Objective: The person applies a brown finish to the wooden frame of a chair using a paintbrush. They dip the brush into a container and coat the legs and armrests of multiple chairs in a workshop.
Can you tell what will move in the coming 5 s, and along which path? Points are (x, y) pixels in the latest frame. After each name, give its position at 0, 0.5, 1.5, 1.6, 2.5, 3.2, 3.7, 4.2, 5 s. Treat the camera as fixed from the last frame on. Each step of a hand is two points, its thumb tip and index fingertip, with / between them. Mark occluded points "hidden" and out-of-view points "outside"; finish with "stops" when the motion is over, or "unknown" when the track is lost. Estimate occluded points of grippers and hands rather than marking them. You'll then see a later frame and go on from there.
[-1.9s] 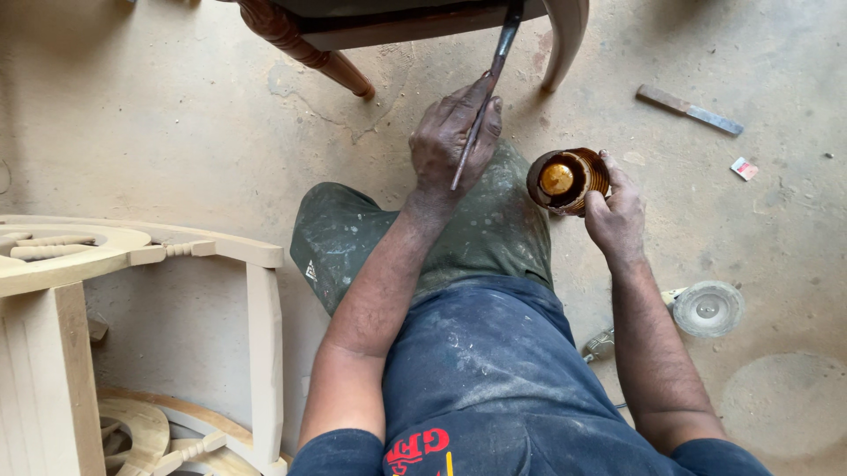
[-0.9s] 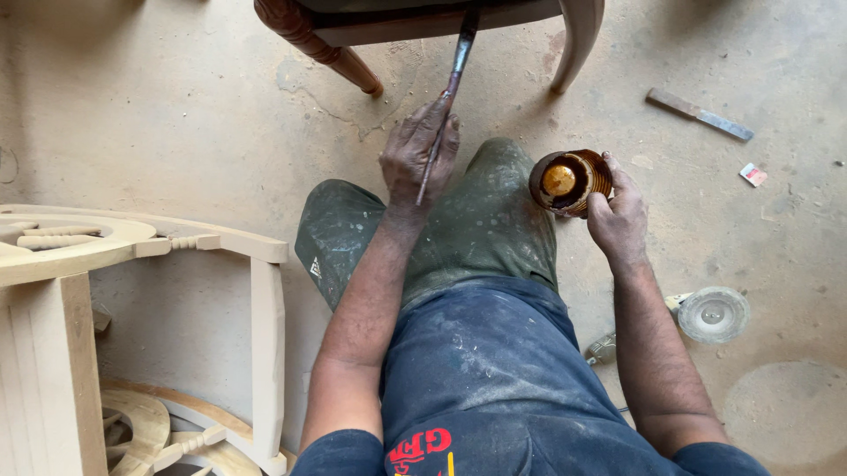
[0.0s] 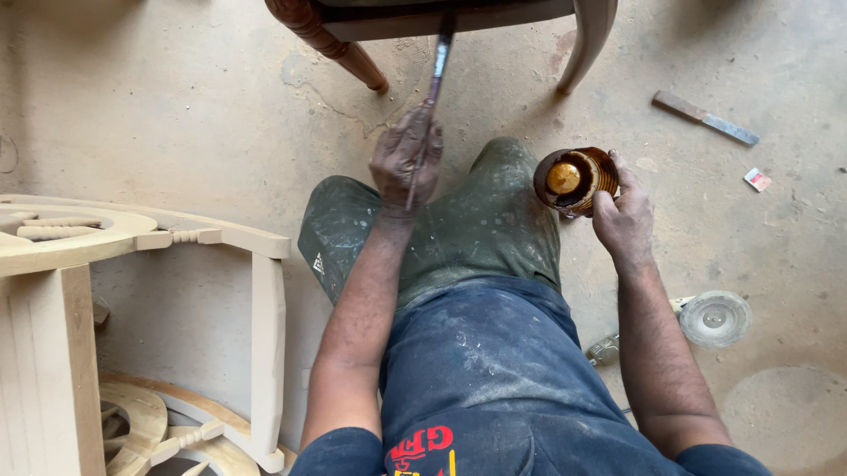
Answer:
long-handled paintbrush: (430, 106) (407, 110) (364, 136) (400, 145) outside outside outside outside outside
small ribbed container of brown finish: (576, 181) (573, 178) (574, 183) (575, 182) (595, 195) stops
left hand: (439, 127)/(428, 110) (413, 132)/(401, 115) (365, 148)/(354, 130) (402, 154)/(396, 135) outside outside outside outside outside
right hand: (607, 192)/(617, 154) (605, 189)/(615, 150) (603, 191)/(611, 153) (604, 194)/(613, 156) (621, 211)/(632, 181) stops

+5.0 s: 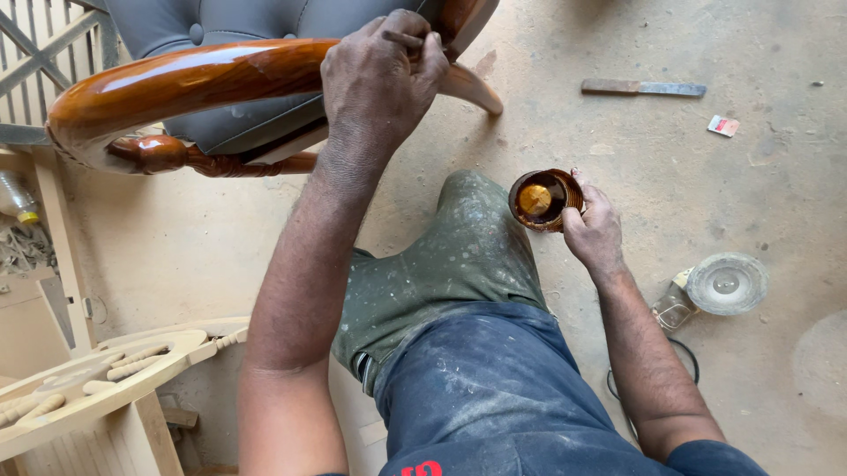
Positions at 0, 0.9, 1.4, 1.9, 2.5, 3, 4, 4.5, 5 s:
long-handled paintbrush: (410, 42) (351, 143) (319, 196) (379, 161) (395, 262) (429, 242) (378, 285) (358, 236) (384, 168)
small ribbed container of brown finish: (545, 200) (547, 202) (547, 196) (530, 204) (495, 200) (460, 204) (466, 195) (484, 194) (504, 198)
left hand: (434, 35)/(420, 35) (478, 22)/outside (317, 190)/(312, 175) (387, 169)/(376, 154) (402, 259)/(404, 253) (441, 242)/(433, 229) (384, 287)/(380, 278) (359, 249)/(355, 237) (392, 179)/(381, 164)
right hand: (574, 207)/(576, 172) (574, 211)/(576, 181) (575, 201)/(576, 167) (559, 208)/(559, 172) (528, 203)/(521, 163) (495, 213)/(481, 169) (500, 196)/(490, 154) (517, 196)/(510, 156) (538, 203)/(534, 161)

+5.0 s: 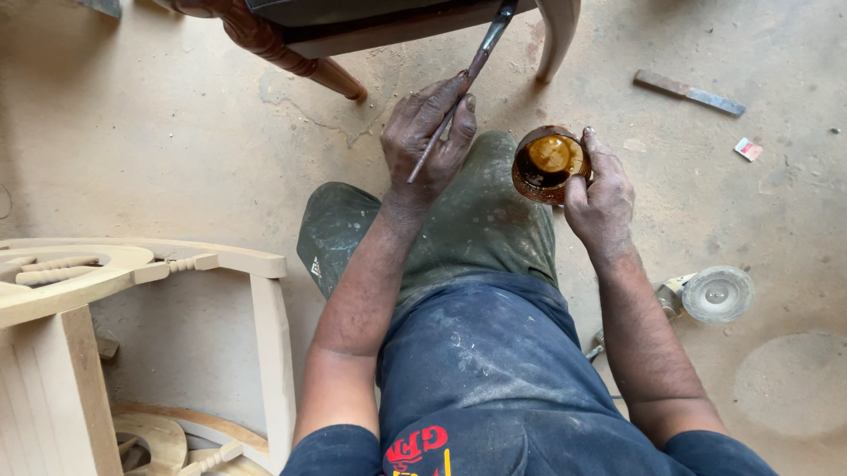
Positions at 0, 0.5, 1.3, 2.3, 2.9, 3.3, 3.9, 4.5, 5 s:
long-handled paintbrush: (463, 89) (472, 78) (428, 99) (385, 105) (343, 120) (299, 128) (298, 129) (391, 108) (434, 112)
left hand: (468, 104)/(460, 83) (480, 92)/(471, 68) (437, 117)/(425, 96) (394, 122)/(382, 104) (353, 133)/(342, 117) (309, 135)/(295, 120) (309, 130)/(293, 116) (400, 123)/(387, 104) (442, 129)/(431, 111)
right hand: (587, 176)/(594, 131) (579, 176)/(584, 135) (581, 177)/(585, 133) (576, 175)/(582, 130) (573, 177)/(577, 131) (572, 178)/(577, 133) (570, 177)/(574, 131) (573, 175)/(578, 130) (575, 180)/(581, 135)

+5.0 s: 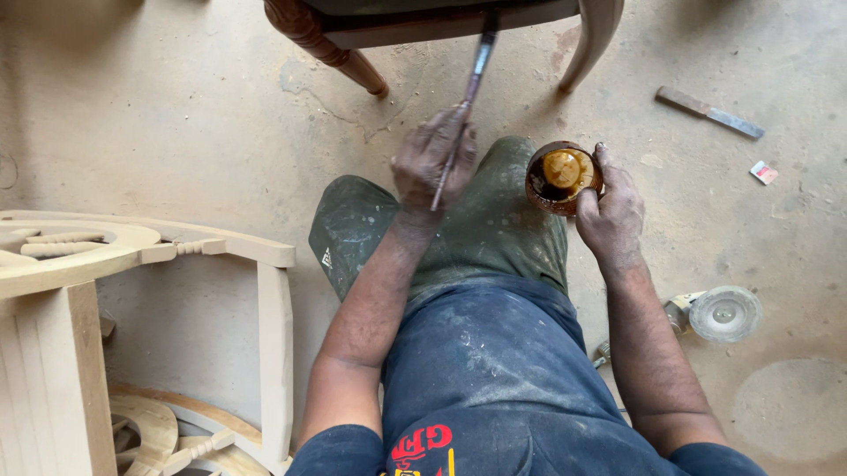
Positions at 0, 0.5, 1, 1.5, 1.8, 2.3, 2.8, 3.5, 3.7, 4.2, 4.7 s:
long-handled paintbrush: (464, 111) (442, 105) (403, 114) (448, 99) (414, 116) (344, 118) (309, 133) (315, 170) (311, 196) (264, 235) outside
small ribbed container of brown finish: (564, 178) (565, 181) (568, 182) (569, 181) (563, 180) (563, 179) (558, 180) (564, 177) (550, 174) (502, 219) outside
left hand: (471, 129)/(461, 110) (447, 124)/(438, 105) (406, 128)/(402, 112) (450, 112)/(448, 95) (413, 128)/(411, 113) (345, 127)/(336, 111) (315, 142)/(303, 128) (311, 188)/(307, 170) (300, 196)/(301, 180) (224, 234)/(256, 232) unknown
right hand: (596, 189)/(605, 146) (598, 193)/(605, 153) (602, 194)/(609, 152) (603, 193)/(609, 152) (597, 188)/(602, 148) (595, 191)/(601, 148) (591, 190)/(596, 146) (593, 186)/(602, 139) (583, 182)/(588, 133) (552, 234)/(548, 177) outside

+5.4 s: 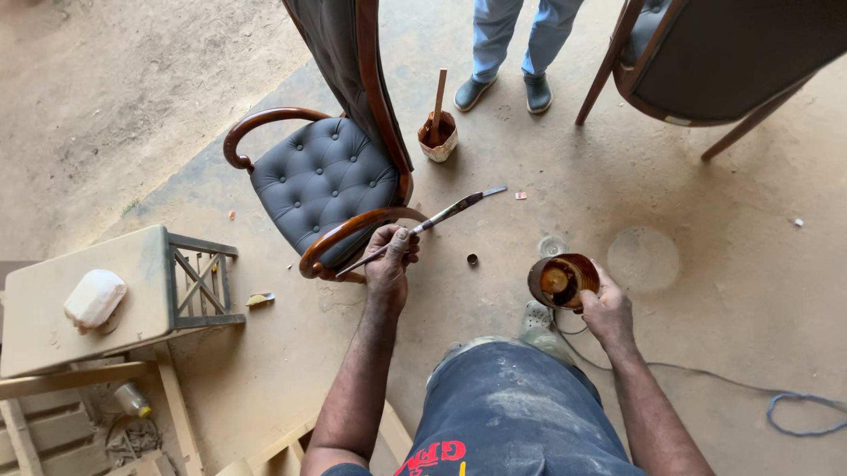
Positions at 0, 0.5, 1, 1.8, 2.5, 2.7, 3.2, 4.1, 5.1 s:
long-handled paintbrush: (413, 233) (313, 152) outside outside outside outside outside outside outside
small ribbed container of brown finish: (562, 282) (532, 214) (504, 161) (486, 100) (481, 106) (482, 106) (482, 104) (485, 107) (516, 100)
left hand: (401, 234)/(403, 231) (306, 151)/(309, 140) outside outside outside outside outside outside outside
right hand: (587, 289)/(591, 259) (553, 215)/(555, 189) (522, 165)/(528, 141) (506, 95)/(503, 77) (500, 102)/(500, 86) (500, 102)/(500, 86) (501, 100)/(500, 84) (504, 103)/(503, 86) (537, 97)/(536, 79)

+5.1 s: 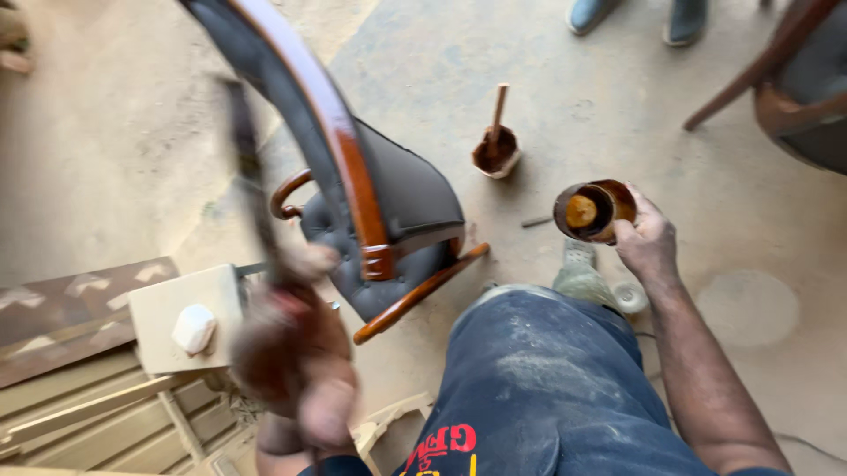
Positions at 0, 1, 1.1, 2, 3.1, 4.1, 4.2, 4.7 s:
long-handled paintbrush: (265, 238) (502, 84) (496, 51) (463, 245) (441, 248) (442, 248) (443, 258) (444, 167)
small ribbed container of brown finish: (594, 212) (578, 12) outside (455, 9) (446, 22) (442, 27) (441, 27) (430, 15)
left hand: (340, 401)/(295, 288) (518, 58)/(508, 46) (506, 23)/(497, 17) (484, 252)/(466, 253) (457, 257)/(444, 256) (460, 260)/(449, 260) (462, 263)/(450, 265) (449, 180)/(439, 179)
right hand: (624, 217)/(626, 183) outside outside outside outside/(419, 13) outside/(413, 16) outside/(413, 16) outside/(402, 0)

